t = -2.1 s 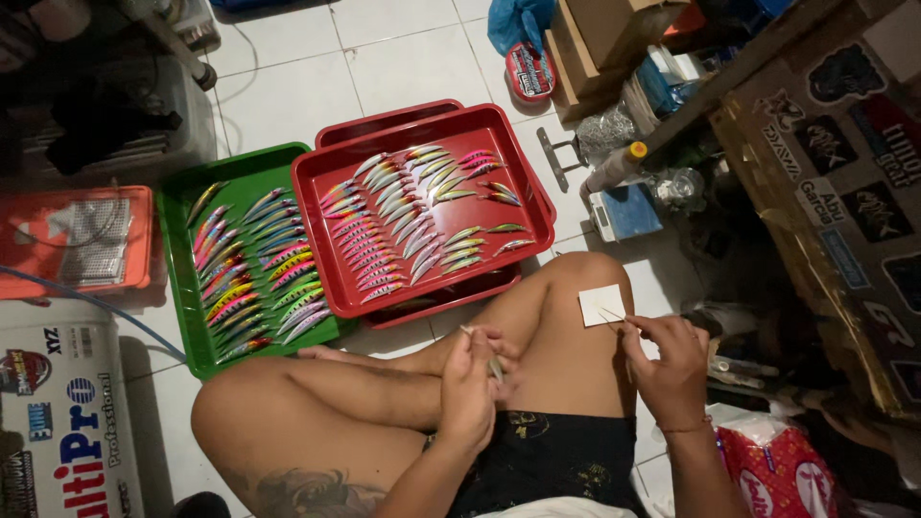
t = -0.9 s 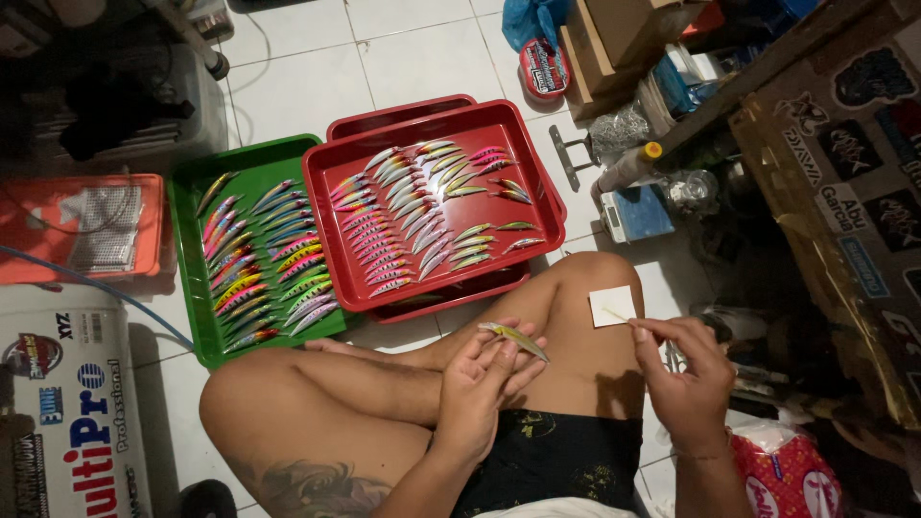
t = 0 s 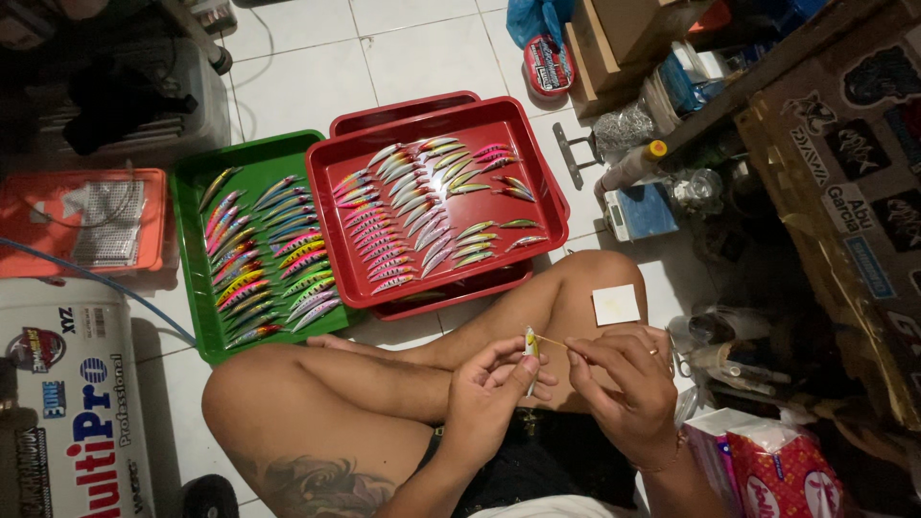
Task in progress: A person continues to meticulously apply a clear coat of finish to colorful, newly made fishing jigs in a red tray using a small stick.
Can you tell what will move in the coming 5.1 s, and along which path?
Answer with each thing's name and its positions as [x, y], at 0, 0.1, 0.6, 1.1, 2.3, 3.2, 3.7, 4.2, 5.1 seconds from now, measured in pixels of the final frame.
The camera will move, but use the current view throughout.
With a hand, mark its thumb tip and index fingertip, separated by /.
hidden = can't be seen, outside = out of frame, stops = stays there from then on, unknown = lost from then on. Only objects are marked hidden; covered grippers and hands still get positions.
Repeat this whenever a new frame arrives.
small wooden stick: [553, 341] [553, 341] [555, 343] [586, 347] [621, 310] [569, 343] [566, 342] [565, 340] [639, 317]
left hand: [534, 363]/[535, 345] [534, 364]/[534, 344] [535, 365]/[535, 346] [534, 364]/[538, 342] [524, 353]/[525, 345] [531, 363]/[545, 361] [533, 366]/[545, 360] [534, 365]/[544, 360] [519, 351]/[549, 361]
right hand: [572, 352]/[568, 343] [572, 351]/[568, 344] [573, 356]/[572, 350] [592, 354]/[596, 346] [638, 324]/[634, 320] [592, 358]/[589, 346] [584, 354]/[581, 349] [584, 354]/[578, 348] [658, 325]/[653, 324]

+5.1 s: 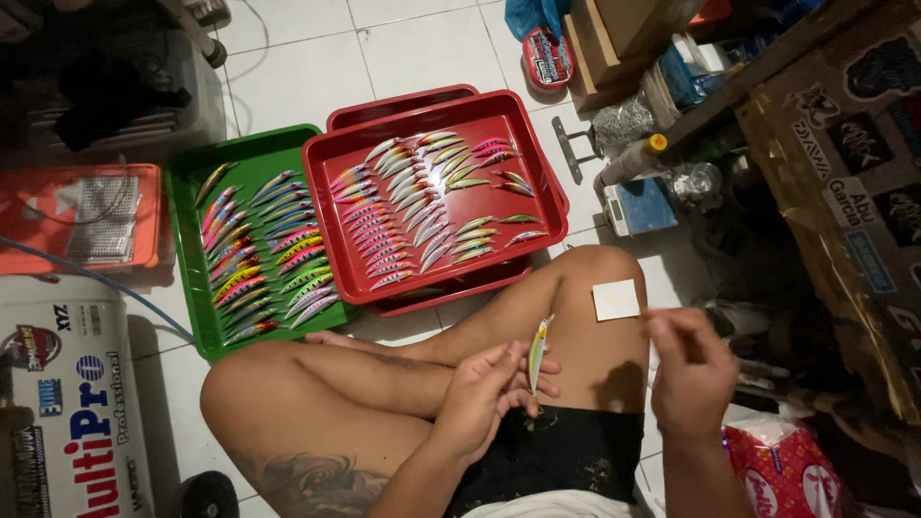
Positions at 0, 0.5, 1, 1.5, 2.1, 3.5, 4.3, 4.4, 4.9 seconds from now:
small wooden stick: [638, 312] [653, 291] [665, 276] [663, 275] [662, 274] [622, 309] [619, 331] [599, 341] [563, 340]
yellow and silver fishing jig: [538, 354] [481, 240] [478, 208] stops
green-backed fishing jig: [468, 183] [468, 183] [468, 183] [468, 183] [464, 177] [528, 334] [542, 342] stops
left hand: [518, 347]/[547, 357] [478, 253]/[479, 249] [478, 209]/[471, 205] [446, 189]/[445, 185] [450, 180]/[448, 177] [535, 341]/[524, 320] [545, 358]/[543, 343] stops
right hand: [657, 321]/[652, 320] [670, 298]/[669, 298] [667, 294]/[667, 296] [666, 293]/[665, 293] [665, 291]/[664, 292] [638, 321]/[635, 321] [629, 336]/[626, 332] [607, 350]/[607, 343] [585, 353]/[583, 348]

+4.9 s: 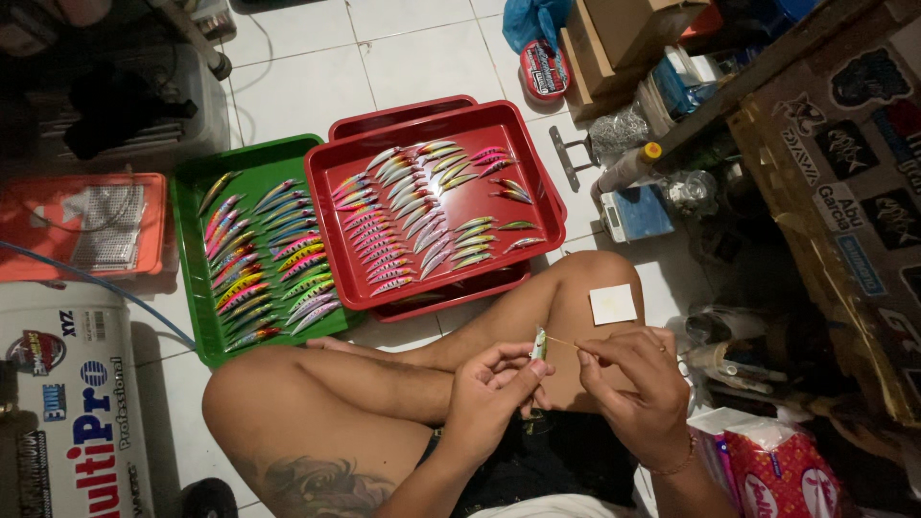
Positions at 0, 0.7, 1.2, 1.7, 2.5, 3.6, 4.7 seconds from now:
small wooden stick: [561, 341] [563, 341] [628, 307] [614, 309] [614, 308] [562, 351] [601, 335]
green-backed fishing jig: [538, 350] [539, 349] [524, 342] [524, 338] [530, 339] [518, 349] [522, 350]
left hand: [540, 366]/[541, 352] [541, 366]/[540, 352] [533, 360]/[519, 344] [524, 349]/[531, 335] [524, 353]/[535, 347] [504, 343]/[515, 343] [508, 344]/[518, 342]
right hand: [582, 354]/[580, 349] [582, 360]/[583, 353] [643, 323]/[641, 316] [631, 322]/[627, 317] [630, 321]/[626, 317] [585, 360]/[582, 350] [612, 345]/[613, 341]

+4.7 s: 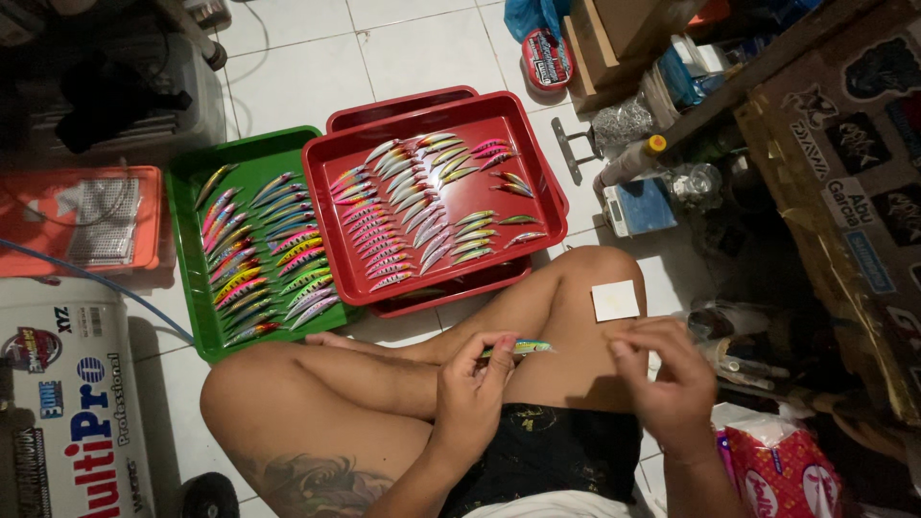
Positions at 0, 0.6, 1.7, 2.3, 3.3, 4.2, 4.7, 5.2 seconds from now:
small wooden stick: [603, 334] [649, 290] [589, 347] [559, 355] [638, 310] [665, 280] stops
green-backed fishing jig: [522, 348] [515, 325] [514, 339] [514, 354] [515, 336] [476, 204] stops
left hand: [509, 342]/[518, 341] [498, 317]/[513, 318] [498, 333]/[509, 330] [500, 347]/[510, 343] [497, 331]/[508, 328] [467, 206]/[469, 207] [443, 184]/[438, 186] [433, 185]/[439, 183]
right hand: [614, 343]/[615, 340] [658, 306]/[651, 303] [597, 353]/[600, 344] [582, 360]/[580, 356] [651, 320]/[646, 316] [667, 299]/[666, 297] stops

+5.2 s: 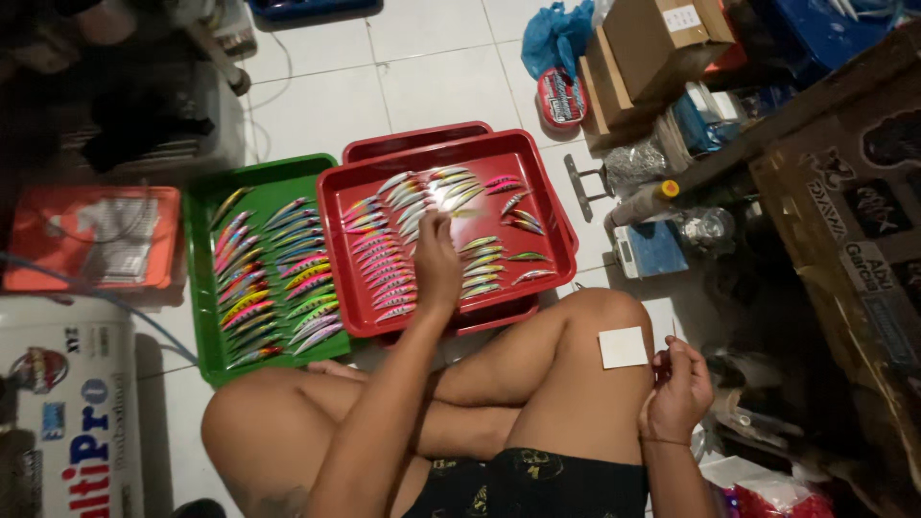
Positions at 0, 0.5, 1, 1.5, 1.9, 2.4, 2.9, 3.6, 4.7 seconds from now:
small wooden stick: [673, 328] [642, 358] [637, 371] [635, 365] [635, 358] [630, 357] [580, 413] [569, 408] [634, 364]
yellow-headed dark-backed fishing jig: [460, 213] [464, 349] [499, 380] [519, 385] [525, 387] [529, 388] [539, 405] [539, 407] [516, 382]
left hand: [444, 224]/[449, 221] [467, 342]/[444, 320] [500, 381]/[494, 362] [523, 397]/[515, 381] [525, 399]/[519, 387] [529, 402]/[527, 390] [536, 420]/[535, 409] [536, 425]/[533, 414] [501, 388]/[507, 387]
right hand: [677, 346]/[674, 347] [651, 359]/[658, 356] [657, 385]/[649, 387] [648, 379]/[646, 382] [649, 373]/[646, 373] [648, 376]/[643, 375] [594, 426]/[595, 419] [592, 425]/[588, 419] [649, 377]/[646, 374]

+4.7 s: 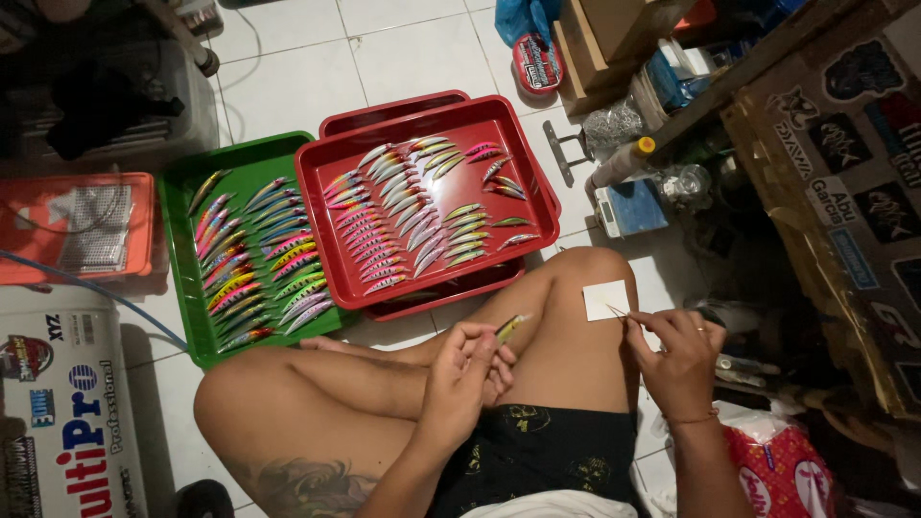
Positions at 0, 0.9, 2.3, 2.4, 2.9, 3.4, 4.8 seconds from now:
small wooden stick: [617, 311] [608, 303] [560, 349] [560, 349] [659, 282] [663, 284] hidden
yellow-headed dark-backed fishing jig: [504, 331] [509, 341] [515, 352] [515, 352] [496, 291] [456, 194] [463, 201]
olive and silver fishing jig: [448, 165] [448, 165] [448, 165] [448, 165] [448, 165] [448, 165] [432, 273]
left hand: [490, 338]/[496, 337] [500, 343]/[499, 340] [509, 351]/[513, 347] [510, 350]/[512, 348] [478, 300]/[483, 287] [455, 194]/[453, 195] [426, 268]/[400, 262]
right hand: [632, 322]/[629, 318] [620, 318]/[623, 317] [582, 362]/[578, 351] [582, 367]/[579, 353] [659, 304]/[660, 296] [659, 300]/[660, 295] [644, 306]/[643, 302]

